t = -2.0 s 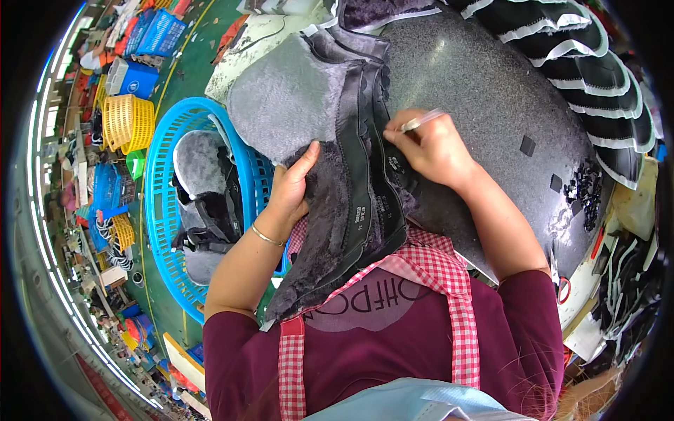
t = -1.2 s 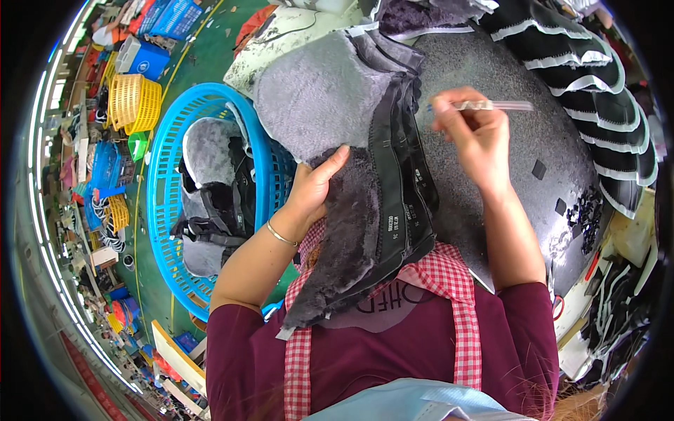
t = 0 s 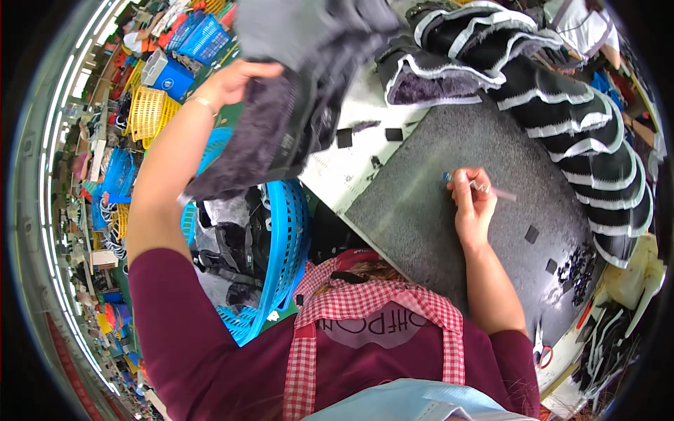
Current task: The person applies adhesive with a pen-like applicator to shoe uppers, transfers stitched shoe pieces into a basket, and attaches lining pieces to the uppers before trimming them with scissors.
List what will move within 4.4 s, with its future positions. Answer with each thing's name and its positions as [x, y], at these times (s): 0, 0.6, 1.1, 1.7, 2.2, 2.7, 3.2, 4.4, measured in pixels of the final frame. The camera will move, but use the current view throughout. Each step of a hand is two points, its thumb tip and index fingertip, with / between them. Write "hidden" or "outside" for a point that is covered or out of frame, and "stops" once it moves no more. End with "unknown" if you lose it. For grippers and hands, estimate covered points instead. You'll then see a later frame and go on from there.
clear pen with blue tip: [479, 186] [488, 182] [497, 173] [477, 173] [378, 191] [396, 209] [452, 220] [482, 272]
bunch of fur-lined shoe uppers: [295, 84] [317, 105] [302, 101] stops
bunch of fur-lined shoe uppers: [230, 242] [230, 242] [230, 242] [230, 242] [230, 242] [212, 245] [126, 307] [391, 247]
left hand: [274, 75]/[286, 67] [294, 92]/[297, 77] [212, 268]/[203, 286] [193, 281]/[193, 270] [203, 258]/[202, 246] [245, 228]/[229, 213] [141, 254]/[137, 247] [375, 229]/[375, 214]
right hand: [459, 174]/[455, 177] [471, 168]/[466, 170] [479, 158]/[476, 161] [460, 154]/[458, 153] [358, 183]/[359, 181] [374, 199]/[374, 198] [426, 207]/[424, 205] [458, 258]/[460, 259]

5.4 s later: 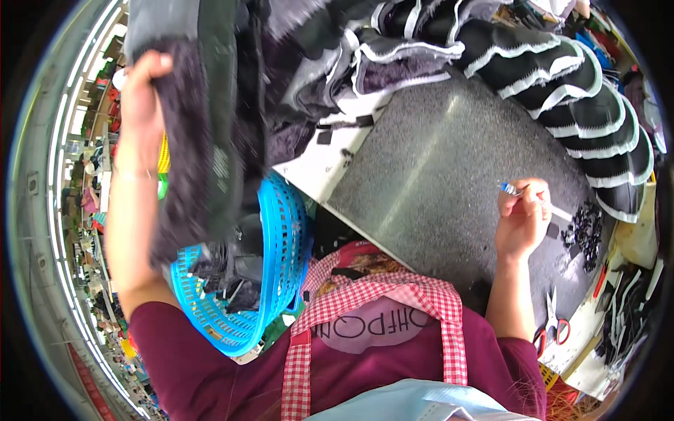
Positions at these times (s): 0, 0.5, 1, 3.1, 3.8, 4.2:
clear pen with blue tip: [535, 201] [509, 200] [522, 187] [526, 165] stops
bunch of fur-lined shoe uppers: [205, 84] [339, 22] [323, 17] stops
bunch of fur-lined shoe uppers: hidden hidden [212, 234] [221, 234] [229, 240] [240, 239]
left hand: [163, 64]/[182, 45] [323, 20]/[324, 13] [169, 131]/[161, 108] [218, 232]/[216, 231] [247, 253]/[215, 243] [254, 248]/[236, 242]
right hand: [529, 193]/[521, 190] [495, 190]/[490, 193] [515, 175]/[513, 176] [516, 153]/[513, 152] stops

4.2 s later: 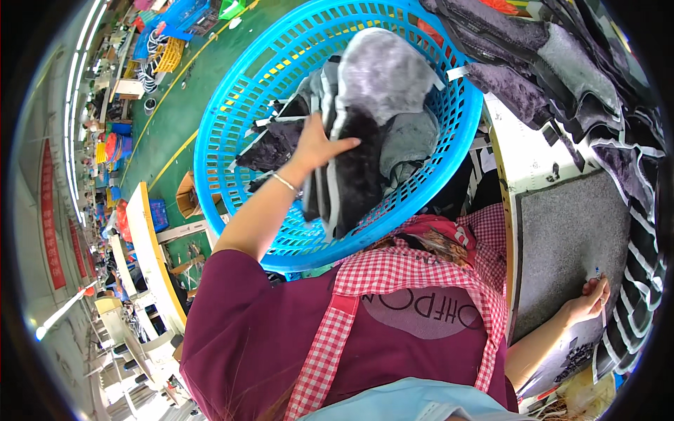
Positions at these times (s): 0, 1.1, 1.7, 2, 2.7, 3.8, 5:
clear pen with blue tip: [601, 295] [587, 335] [559, 307] [568, 319] [585, 332] [586, 308] [594, 244]
bunch of fur-lined shoe uppers: [363, 126] [522, 224] [486, 203] [486, 201] [527, 244] [584, 83] [577, 73]
bunch of fur-lined shoe uppers: hidden [355, 146] [355, 146] [355, 146] [355, 146] [355, 146] [347, 122]
left hand: [353, 142]/[328, 116] [475, 202]/[478, 203] [437, 186]/[450, 181] [437, 183]/[450, 178] [478, 222]/[486, 220] [541, 29]/[539, 27] [337, 109]/[327, 108]
right hand: [604, 281]/[604, 275] [590, 320]/[589, 311] [560, 302]/[561, 297] [567, 307]/[563, 306] [584, 317]/[583, 319] [592, 294]/[587, 290] [596, 227]/[588, 222]

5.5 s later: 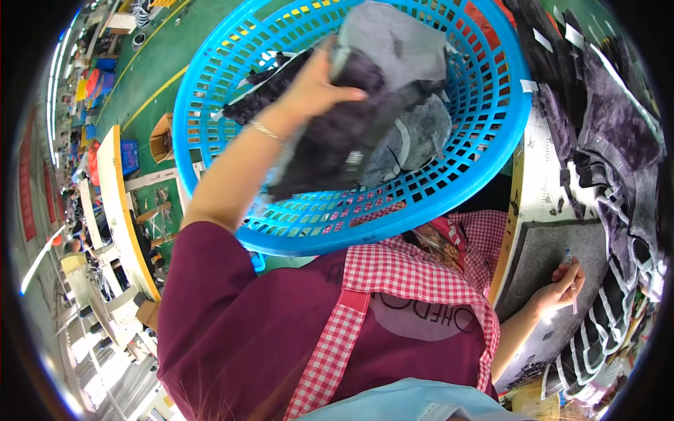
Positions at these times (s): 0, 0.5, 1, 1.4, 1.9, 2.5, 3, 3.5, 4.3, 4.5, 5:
clear pen with blue tip: [573, 281] [571, 280] [571, 281] [570, 284] [577, 286] [535, 302] [550, 280] [551, 282] [564, 284] [556, 277] [553, 286]
bunch of fur-lined shoe uppers: [363, 100] [337, 148] [333, 74] [351, 96] [328, 94] [489, 220] [485, 213] [480, 213] hidden hidden [628, 96]
left hand: [362, 98]/[342, 46] [317, 154]/[325, 116] [321, 61]/[322, 48] [335, 103]/[332, 67] [246, 38]/outside [495, 207]/[506, 206] [487, 208]/[499, 202] [489, 216]/[500, 200] unknown
right hand: [578, 265]/[572, 258] [575, 263]/[570, 256] [576, 265]/[569, 259] [575, 267]/[570, 260] [585, 274]/[581, 265] [537, 289]/[535, 286] [552, 270]/[553, 269] [551, 271]/[551, 274] [570, 273]/[562, 270] [563, 268]/[554, 266] [555, 272]/[552, 273]

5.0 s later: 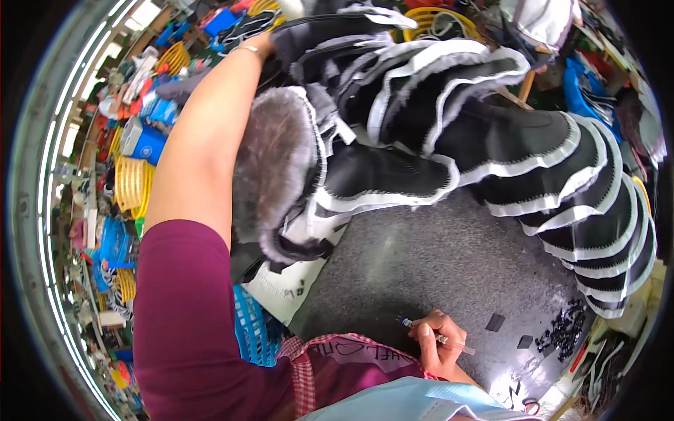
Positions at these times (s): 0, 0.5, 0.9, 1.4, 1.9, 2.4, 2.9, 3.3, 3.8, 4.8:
clear pen with blue tip: [438, 337] [450, 329] [436, 326] [412, 318] [415, 314] [412, 317] [417, 316] hidden hidden outside
bunch of fur-lined shoe uppers: [221, 344] [221, 344] [221, 344] [228, 333] [221, 341] [225, 328] [239, 340] [238, 347] [157, 381] [353, 417]
left hand: [295, 38]/[288, 34] [170, 78]/[191, 55] [183, 348]/[177, 336] [244, 333]/[231, 320] [231, 348]/[223, 332] [226, 328]/[210, 310] [244, 348]/[227, 333] [257, 356]/[236, 342] [170, 369]/[162, 362] [338, 401]/[346, 379]
right hand: [420, 328]/[417, 333] [439, 313]/[433, 317] [422, 316]/[417, 303] [400, 309]/[399, 293] [401, 302]/[402, 288] [399, 305]/[401, 291] [400, 305]/[406, 288] [390, 307]/[387, 289] [391, 290]/[388, 271] outside/[438, 417]

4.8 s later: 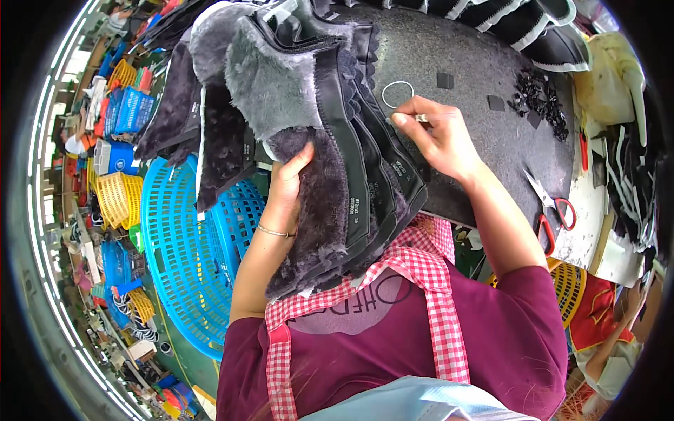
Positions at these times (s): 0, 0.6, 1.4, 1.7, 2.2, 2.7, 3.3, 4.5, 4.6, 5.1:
clear pen with blue tip: [419, 118] [400, 140] [523, 65] [458, 84] [458, 94] [462, 76] [470, 72] [522, 136] [525, 142] [471, 107]
bunch of fur-lined shoe uppers: [326, 153] [320, 150] [247, 101] [85, 68] [222, 7] [204, 4] stops
bunch of fur-lined shoe uppers: [213, 246] [213, 246] [213, 246] [213, 246] [213, 246] [213, 246] [244, 224] [316, 72] [399, 86] [395, 98]
left hand: [309, 145]/[313, 132] [313, 148]/[312, 135] [238, 116]/[231, 70] unknown
right hand: [400, 119]/[404, 119] [376, 133]/[386, 133] [527, 51]/[507, 46] [451, 69]/[443, 77] [447, 81]/[443, 90] [454, 61]/[449, 70] [453, 45]/[454, 52] [513, 121]/[503, 121] [516, 124]/[505, 123] [451, 100]/[454, 100]

